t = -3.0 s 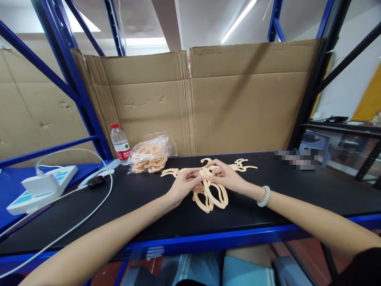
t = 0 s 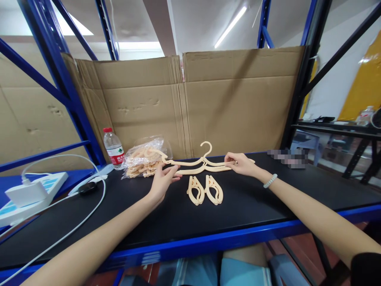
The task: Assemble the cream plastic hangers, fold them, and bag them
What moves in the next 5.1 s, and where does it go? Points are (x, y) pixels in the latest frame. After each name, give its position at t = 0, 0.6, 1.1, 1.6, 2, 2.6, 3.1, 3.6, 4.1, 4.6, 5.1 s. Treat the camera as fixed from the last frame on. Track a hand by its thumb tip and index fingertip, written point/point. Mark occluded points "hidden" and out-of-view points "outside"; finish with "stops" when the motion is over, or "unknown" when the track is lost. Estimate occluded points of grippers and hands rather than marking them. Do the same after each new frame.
cream folding plastic hanger: (204, 159) (201, 161) (201, 162) (202, 163) (205, 158) (204, 170) (201, 187) (203, 183) (206, 192) (230, 176) (225, 184)
left hand: (180, 166)/(173, 163) (182, 168)/(176, 162) (181, 167)/(181, 167) (181, 167)/(181, 167) (180, 167)/(180, 167) (182, 168)/(182, 167) (191, 173)/(189, 171) (194, 174)/(191, 171) (199, 178)/(197, 174) (208, 218)/(218, 194) (203, 227)/(215, 198)
right hand: (227, 164)/(228, 164) (225, 166)/(224, 166) (226, 159)/(223, 160) (231, 158)/(223, 157) (225, 160)/(220, 160) (226, 156)/(224, 150) (206, 180)/(201, 179) (205, 177)/(202, 178) (203, 185)/(198, 181) (224, 171)/(223, 169) (226, 184)/(222, 179)

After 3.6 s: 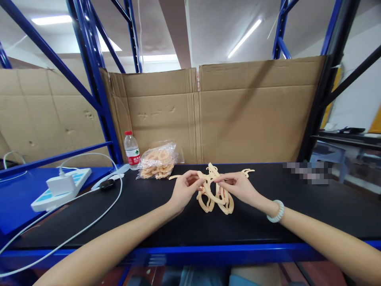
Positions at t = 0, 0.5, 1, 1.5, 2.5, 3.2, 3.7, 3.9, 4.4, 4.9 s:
cream folding plastic hanger: (205, 201) (205, 201) (203, 192) (201, 192) (201, 196) stops
cream folding plastic hanger: (227, 203) (227, 203) (223, 200) (219, 196) stops
cream folding plastic hanger: (214, 189) (218, 199) (241, 185) (235, 193) stops
cream folding plastic hanger: (215, 173) (215, 173) (215, 173) (215, 173) (214, 174) (221, 157) (212, 159) (207, 164) stops
left hand: (206, 179)/(203, 176) (210, 183)/(209, 180) (219, 225)/(229, 202) (213, 234)/(226, 206) (194, 177)/(196, 177) (186, 170)/(186, 175) (192, 172)/(184, 163) (199, 179)/(194, 168) (197, 177)/(193, 172) (196, 175)/(192, 171)
right hand: (217, 184)/(214, 184) (215, 191)/(209, 186) (236, 179)/(234, 177) (237, 193)/(232, 187) (239, 178)/(238, 178) (246, 161)/(246, 163) (239, 164)/(239, 166) (235, 167)/(234, 169) (242, 166)/(233, 165) (237, 168)/(230, 167)

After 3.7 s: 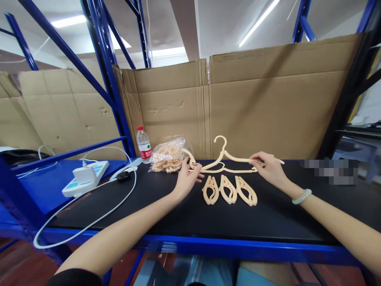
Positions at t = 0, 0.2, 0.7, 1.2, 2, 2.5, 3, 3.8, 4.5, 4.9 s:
cream folding plastic hanger: (223, 153) (218, 158) (220, 159) (220, 159) (227, 176) (223, 181) (192, 184) (199, 190) stops
cream folding plastic hanger: (224, 169) (224, 169) (224, 169) (224, 169) (224, 169) (224, 169) (224, 169) (224, 169) (235, 149) (231, 153)
left hand: (203, 166)/(194, 157) (210, 173)/(204, 162) (208, 171)/(203, 166) (207, 169)/(202, 165) (216, 176)/(210, 173) (214, 173)/(211, 172) (195, 176)/(189, 177) (198, 175)/(195, 172) (198, 167)/(196, 167) (207, 171)/(205, 162)
right hand: (251, 160)/(252, 162) (247, 163)/(246, 164) (255, 161)/(245, 160) (249, 163)/(242, 162) (238, 175)/(235, 169) (234, 189)/(223, 179) (247, 164)/(242, 163) (249, 171)/(246, 169) (261, 157)/(262, 158) (260, 155)/(261, 157)

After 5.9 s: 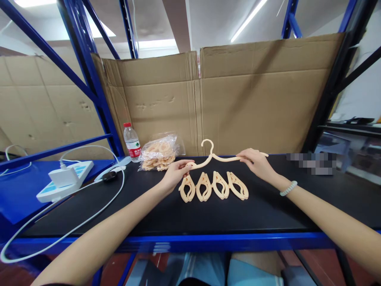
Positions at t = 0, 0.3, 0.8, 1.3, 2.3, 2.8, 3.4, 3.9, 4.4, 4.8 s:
cream folding plastic hanger: (211, 156) (213, 159) (212, 154) (213, 158) (213, 183) (214, 183) (214, 189) (194, 181) (170, 187) (173, 188)
left hand: (195, 166)/(195, 163) (192, 166)/(193, 163) (191, 164)/(192, 162) (193, 161)/(191, 160) (205, 172)/(203, 167) (206, 174)/(204, 167) (208, 174)/(206, 172) (192, 167)/(191, 169) (175, 174)/(174, 176) (173, 177)/(173, 178)
right hand: (241, 158)/(237, 159) (247, 155)/(239, 156) (241, 158)/(234, 157) (243, 157)/(242, 153) (228, 187)/(213, 176) (228, 190)/(212, 177) (228, 198)/(210, 184) (228, 188)/(212, 176) (234, 166)/(227, 164) (235, 164)/(229, 163)

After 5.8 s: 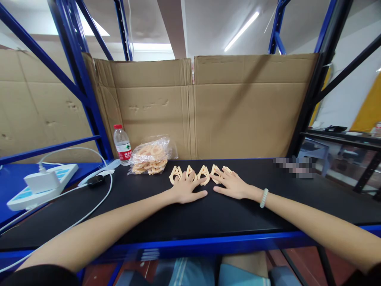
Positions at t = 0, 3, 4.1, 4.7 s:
cream folding plastic hanger: (204, 176) (203, 165) stops
cream folding plastic hanger: (216, 174) (214, 163) stops
cream folding plastic hanger: (228, 172) (225, 165) stops
cream folding plastic hanger: (190, 174) (193, 166) stops
cream folding plastic hanger: (176, 176) hidden hidden (181, 166)
empty clear plastic bag: (155, 148) (155, 148) (198, 175) (204, 168)
left hand: (207, 193)/(205, 179) (191, 174)/(196, 167) (186, 173)/(195, 173) (185, 167)/(179, 158)

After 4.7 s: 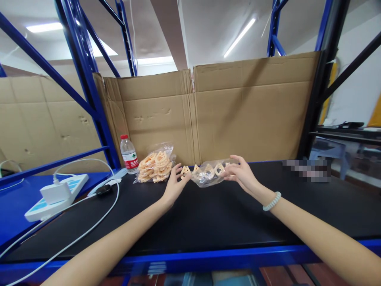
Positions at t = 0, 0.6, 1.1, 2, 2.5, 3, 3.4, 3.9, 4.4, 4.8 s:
empty clear plastic bag: (208, 174) (211, 196) (217, 208) (216, 200) stops
left hand: (189, 174)/(183, 164) (201, 202)/(203, 184) (202, 194)/(206, 179) (205, 207)/(215, 194) (206, 206)/(215, 195) (206, 204)/(214, 193) (207, 203)/(215, 192) (207, 204)/(215, 192) (209, 201)/(214, 189) (213, 208)/(214, 197)
right hand: (225, 167)/(228, 158) (222, 193)/(212, 185) (215, 183)/(207, 182) unknown

